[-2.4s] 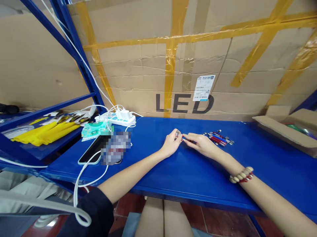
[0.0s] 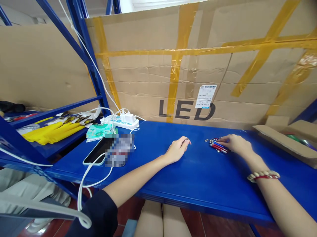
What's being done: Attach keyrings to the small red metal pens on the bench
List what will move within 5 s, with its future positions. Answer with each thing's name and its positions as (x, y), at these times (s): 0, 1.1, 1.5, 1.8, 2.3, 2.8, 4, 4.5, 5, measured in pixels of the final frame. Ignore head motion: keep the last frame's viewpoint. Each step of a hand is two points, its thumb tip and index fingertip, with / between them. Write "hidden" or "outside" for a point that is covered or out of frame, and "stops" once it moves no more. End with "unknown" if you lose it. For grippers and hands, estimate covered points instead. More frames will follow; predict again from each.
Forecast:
white cord with metal ends: hidden (190, 144) (190, 146) (191, 146) (187, 141) (187, 142) (188, 143) (190, 136) (189, 136)
left hand: (188, 139)/(191, 145) (183, 135)/(183, 142) (189, 141)/(185, 144) (190, 142)/(185, 145) (186, 138)/(181, 140) (187, 140)/(183, 144) (186, 141)/(185, 145) (189, 142)/(190, 145) (187, 140)/(189, 144)
right hand: (216, 142)/(218, 142) (193, 141)/(192, 143) (191, 141)/(189, 142) (191, 141)/(189, 140) (192, 142)/(189, 143) (189, 146)/(183, 144) (188, 145)/(189, 150) (191, 140)/(188, 138) (191, 140)/(186, 139)

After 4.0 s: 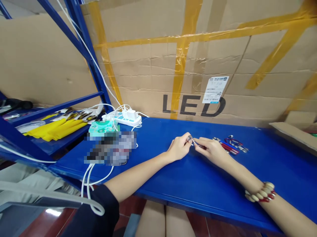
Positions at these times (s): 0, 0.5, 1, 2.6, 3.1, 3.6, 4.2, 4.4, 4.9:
white cord with metal ends: (193, 142) (196, 134) (194, 135) hidden (187, 130) (189, 134) (198, 143) (199, 143) (195, 142)
small metal clasp: hidden hidden hidden (185, 146) (186, 146) (192, 144) (196, 138) (198, 139) (195, 141)
right hand: (194, 144)/(195, 150) (198, 139)/(194, 137) (197, 139)/(192, 137) (196, 142)/(193, 143) (186, 147)/(185, 149) (192, 145)/(193, 144) (198, 138)/(196, 133) (199, 141)/(199, 140) (194, 143)/(194, 145)

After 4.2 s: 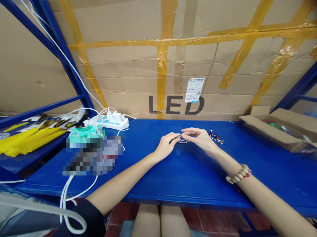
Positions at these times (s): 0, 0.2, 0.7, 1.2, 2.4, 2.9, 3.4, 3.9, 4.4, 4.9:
small metal clasp: (180, 136) (182, 137) (180, 139) (179, 137) (179, 137) (181, 140) (181, 143) (179, 140) stops
left hand: (179, 138)/(183, 138) (180, 140)/(184, 140) (178, 141)/(181, 139) (177, 138)/(180, 139) (177, 139)/(181, 139) (178, 140)/(181, 142) (179, 144)/(179, 146) (177, 140)/(180, 140) (179, 143)/(180, 144) (178, 141)/(181, 141)
right hand: (181, 136)/(180, 131) (182, 138)/(183, 138) (178, 141)/(179, 143) (180, 139)/(180, 137) (178, 138)/(179, 142) (184, 139)/(181, 140) (180, 142)/(182, 144) (179, 140)/(180, 141) (183, 140)/(182, 142) (179, 140)/(178, 143)

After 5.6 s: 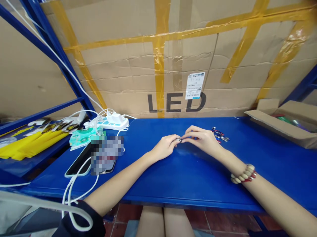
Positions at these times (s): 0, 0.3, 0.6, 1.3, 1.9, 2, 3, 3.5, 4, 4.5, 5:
left hand: (180, 140)/(182, 143) (179, 143)/(182, 143) (179, 142)/(183, 142) (179, 144)/(183, 142) (179, 146)/(180, 145) (179, 146)/(179, 146) (180, 145)/(182, 145) (178, 143)/(182, 142) (176, 136)/(177, 138) (178, 139)/(178, 142) (180, 141)/(181, 144)
right hand: (183, 140)/(181, 140) (182, 141)/(182, 142) (182, 141)/(184, 142) (178, 145)/(183, 146) (179, 144)/(186, 151) (178, 144)/(185, 151) (181, 141)/(183, 143) (178, 143)/(180, 144) (183, 141)/(182, 141) (182, 137)/(178, 133) (180, 140)/(181, 139)

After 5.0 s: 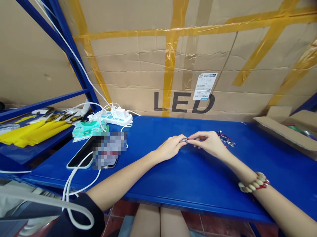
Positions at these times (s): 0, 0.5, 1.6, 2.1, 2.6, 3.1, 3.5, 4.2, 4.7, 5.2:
left hand: (186, 142)/(187, 144) (186, 142)/(189, 142) (186, 143)/(188, 144) (186, 141)/(187, 146) (185, 144)/(190, 143) (185, 144)/(187, 144) (184, 144)/(187, 144) (179, 133)/(181, 136) (181, 138)/(179, 138) (179, 136)/(177, 138)
right hand: (187, 141)/(187, 140) (189, 141)/(191, 141) (189, 143)/(190, 142) (188, 142)/(189, 142) (188, 143)/(190, 142) (191, 142)/(189, 145) (186, 142)/(190, 151) (190, 140)/(190, 140) (184, 144)/(184, 145) (183, 144)/(179, 139)

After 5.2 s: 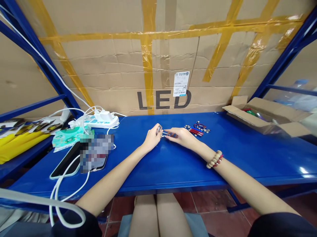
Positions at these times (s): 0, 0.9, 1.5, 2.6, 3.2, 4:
white cord with metal ends: (165, 134) (163, 134) (167, 126) (148, 131) stops
red cord with metal ends: hidden hidden hidden (182, 127) (192, 129) (166, 135)
left hand: (162, 130)/(161, 132) (166, 132)/(164, 133) (166, 128)/(167, 133) (168, 134)/(170, 124) (162, 131)/(166, 130) (171, 137)/(170, 135)
right hand: (166, 137)/(163, 133) (166, 135)/(169, 139) (169, 129)/(166, 128) (179, 129)/(179, 127) (192, 135)/(195, 133) (173, 135)/(172, 135)

